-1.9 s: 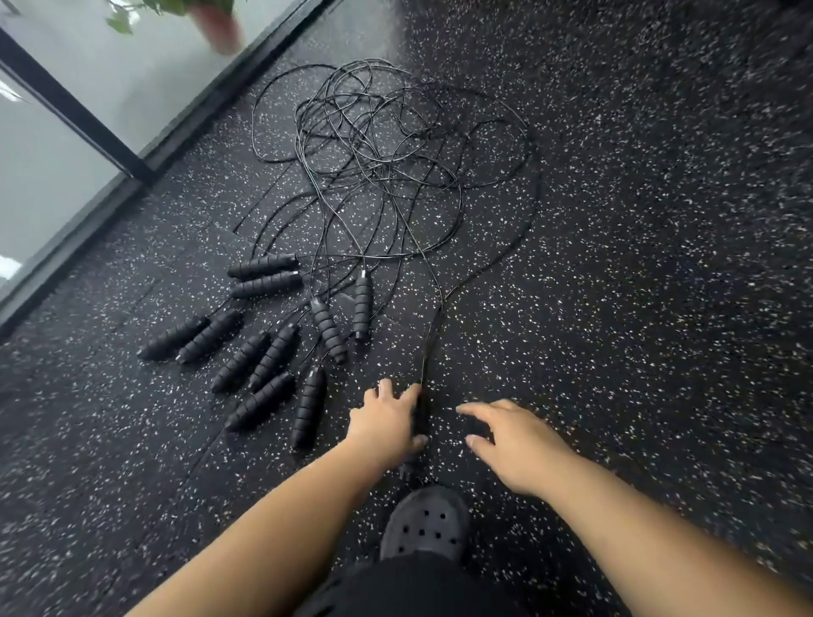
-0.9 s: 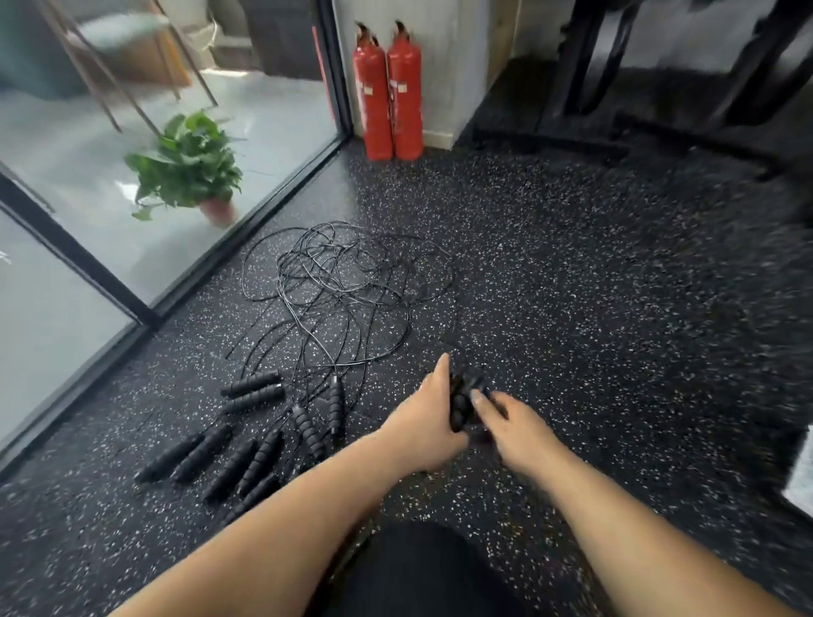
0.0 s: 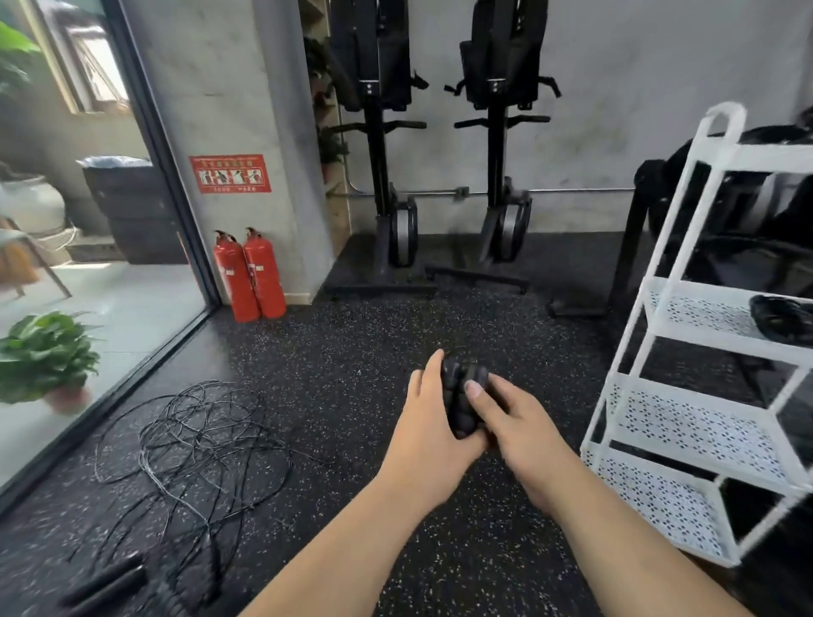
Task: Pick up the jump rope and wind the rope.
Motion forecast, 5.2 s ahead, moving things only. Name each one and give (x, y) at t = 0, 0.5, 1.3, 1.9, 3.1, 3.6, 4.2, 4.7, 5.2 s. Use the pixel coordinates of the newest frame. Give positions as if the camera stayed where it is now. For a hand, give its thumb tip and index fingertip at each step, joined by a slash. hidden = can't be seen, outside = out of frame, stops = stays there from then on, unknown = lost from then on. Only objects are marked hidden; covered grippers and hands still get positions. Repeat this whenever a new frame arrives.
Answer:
black jump rope with foam handles: (462, 396) (426, 436) (421, 446) (358, 392) (416, 435) (367, 398) (390, 406) (391, 415) (362, 402)
left hand: (487, 426)/(440, 346) (433, 456)/(431, 392) (410, 461)/(419, 424) (384, 400)/(376, 382) (439, 433)/(440, 412) (388, 390)/(391, 369) (414, 400)/(418, 377) (413, 409)/(415, 387) (385, 394)/(388, 375)
right hand: (468, 385)/(454, 374) (435, 414)/(427, 424) (453, 445)/(433, 439) (471, 379)/(464, 393) (436, 423)/(428, 426) (452, 400)/(449, 411) (447, 403)/(449, 411) (443, 407)/(442, 413) (454, 404)/(452, 417)

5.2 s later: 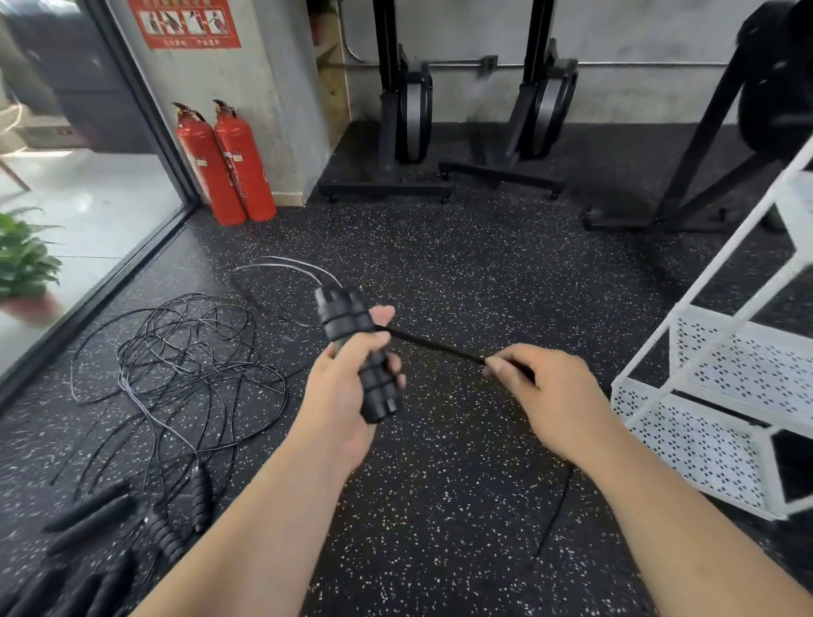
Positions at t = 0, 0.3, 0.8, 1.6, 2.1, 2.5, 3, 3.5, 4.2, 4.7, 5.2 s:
black jump rope with foam handles: (360, 354) (445, 398) (402, 374) (447, 403) (414, 381) (382, 363) (416, 385) (429, 369) (377, 371) (384, 368) (414, 383)
left hand: (393, 343)/(398, 315) (478, 401)/(484, 368) (440, 372)/(438, 339) (483, 406)/(482, 379) (450, 380)/(446, 349) (416, 356)/(420, 337) (418, 400)/(416, 337) (444, 396)/(444, 360) (392, 322)/(393, 340) (401, 340)/(422, 341) (423, 330)/(445, 362)
right hand: (494, 358)/(489, 376) (473, 369)/(465, 378) (476, 371)/(472, 386) (472, 384)/(459, 384) (474, 384)/(472, 396) (472, 388)/(470, 388) (521, 366)/(517, 369) (492, 355)/(478, 368) (426, 392)/(416, 390) (428, 411)/(424, 355) (431, 399)/(424, 370)

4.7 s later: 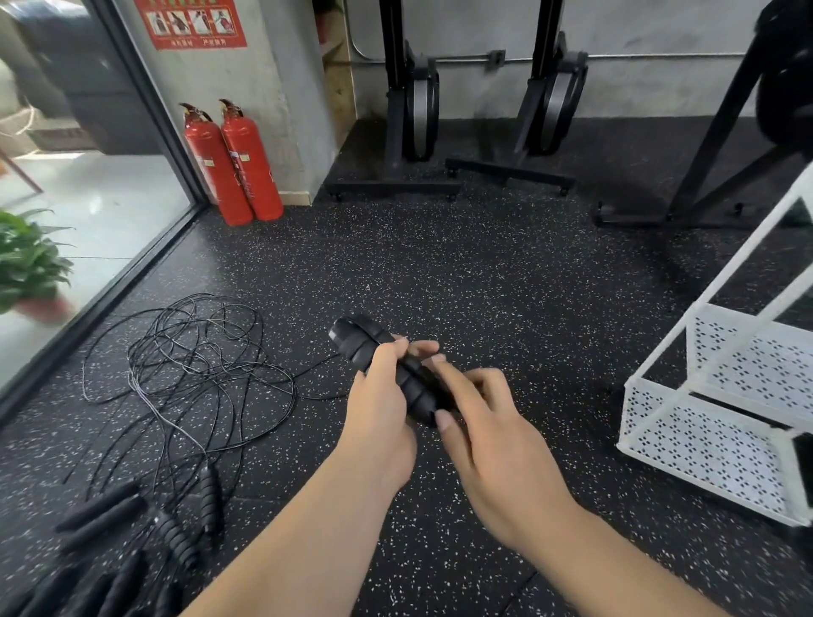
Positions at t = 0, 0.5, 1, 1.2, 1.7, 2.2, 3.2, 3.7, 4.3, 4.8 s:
black jump rope with foam handles: (394, 371) (424, 386) (472, 420) (474, 430) (446, 395) (416, 412) (454, 395) (399, 404) (494, 468) (494, 421)
left hand: (411, 342)/(432, 343) (434, 333)/(456, 364) (477, 446)/(459, 370) (487, 449)/(455, 403) (434, 408)/(418, 388) (401, 430)/(386, 400) (448, 413)/(436, 387) (384, 418)/(369, 400) (486, 475)/(476, 422) (492, 467)/(487, 415)
right hand: (440, 416)/(435, 358) (442, 403)/(435, 373) (477, 379)/(470, 416) (475, 381)/(466, 431) (490, 359)/(488, 438) (452, 407)/(444, 401) (472, 396)/(460, 415) (423, 439)/(438, 447) (482, 416)/(488, 421) (489, 388)/(484, 415)

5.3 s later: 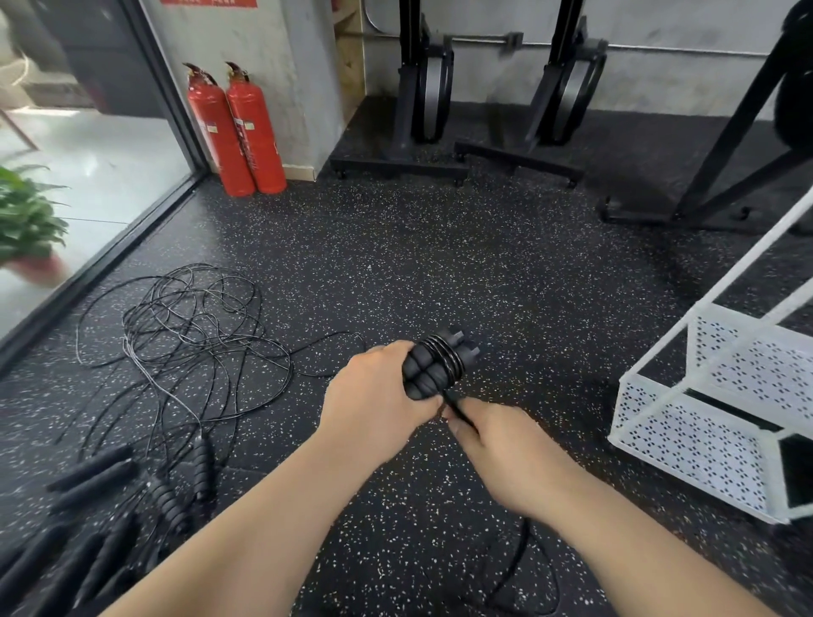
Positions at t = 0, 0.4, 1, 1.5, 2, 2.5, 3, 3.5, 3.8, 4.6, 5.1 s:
black jump rope with foam handles: (432, 366) (439, 393) (504, 460) (508, 386) (435, 358) (448, 414) (508, 470) (483, 366) (421, 350) (506, 475) (474, 356)
left hand: (436, 394)/(417, 371) (430, 415)/(423, 369) (481, 478)/(477, 428) (518, 435)/(495, 380) (448, 387)/(420, 359) (440, 443)/(439, 412) (480, 499)/(473, 454) (483, 409)/(470, 372) (433, 382)/(395, 341) (474, 496)/(487, 441) (487, 397)/(456, 362)
right hand: (452, 413)/(453, 432) (463, 400)/(473, 404) (490, 418)/(500, 405) (515, 383)/(499, 397) (474, 394)/(473, 407) (465, 406)/(477, 401) (496, 427)/(503, 420) (502, 388)/(494, 410) (467, 402)/(465, 406) (496, 446)/(500, 419) (487, 393)/(483, 411)

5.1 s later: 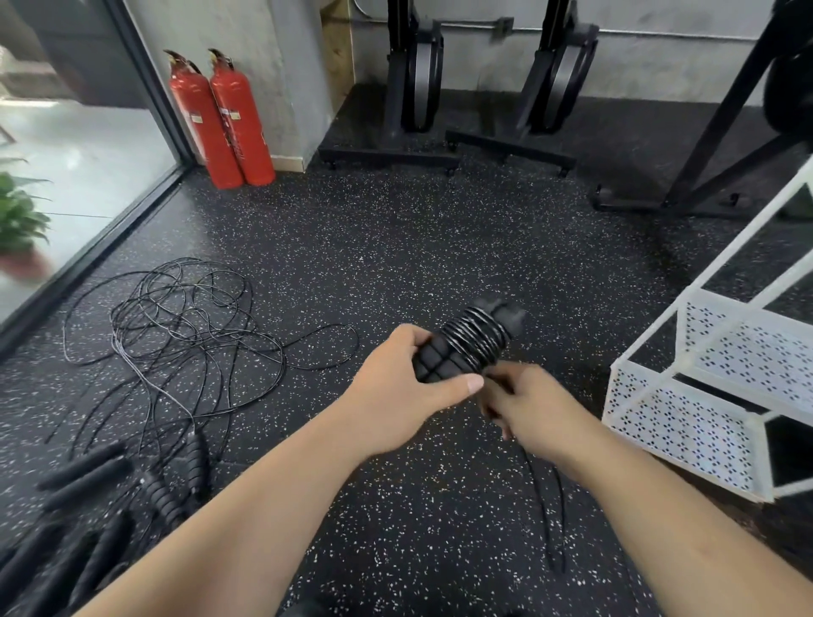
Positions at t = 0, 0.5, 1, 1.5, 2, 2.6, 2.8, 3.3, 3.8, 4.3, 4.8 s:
black jump rope with foam handles: (465, 345) (423, 359) (478, 451) (517, 396) (423, 356) (459, 410) (475, 425) (452, 352) (427, 368) (437, 370) (438, 367)
left hand: (478, 385)/(447, 351) (433, 390)/(401, 347) (470, 480)/(469, 428) (476, 436)/(472, 376) (423, 359)/(399, 342) (456, 430)/(463, 385) (450, 438)/(481, 375) (447, 346)/(457, 334) (423, 310)/(448, 342) (429, 316)/(458, 331) (437, 316)/(446, 325)
right hand: (479, 381)/(475, 399) (459, 405)/(459, 409) (476, 428)/(489, 412) (500, 369)/(506, 385) (454, 418)/(453, 431) (472, 405)/(488, 396) (474, 417)/(493, 400) (449, 364)/(476, 364) (464, 330)/(456, 333) (468, 323)/(458, 305) (459, 332)/(455, 314)

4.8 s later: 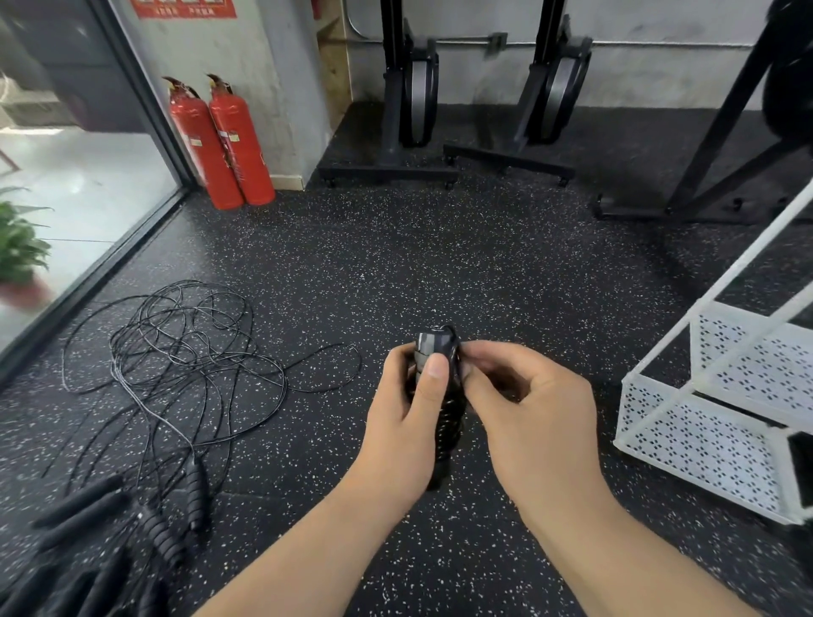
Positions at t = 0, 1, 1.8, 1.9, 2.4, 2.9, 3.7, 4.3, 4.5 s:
black jump rope with foam handles: (443, 405) (453, 426) (446, 427) (446, 429) (448, 426) (448, 429) (439, 422) (432, 407) (422, 416)
left hand: (441, 350)/(451, 356) (456, 367)/(469, 380) (458, 376)/(479, 398) (457, 377)/(481, 401) (461, 377)/(474, 390) (459, 382)/(465, 393) (450, 366)/(465, 391) (440, 349)/(451, 376) (433, 347)/(438, 397)
right hand: (465, 366)/(459, 347) (472, 392)/(475, 362) (485, 375)/(459, 373) (483, 379)/(463, 375) (485, 384)/(476, 386) (470, 389)/(471, 381) (470, 390)/(476, 378) (459, 374)/(459, 351) (449, 404)/(430, 383)

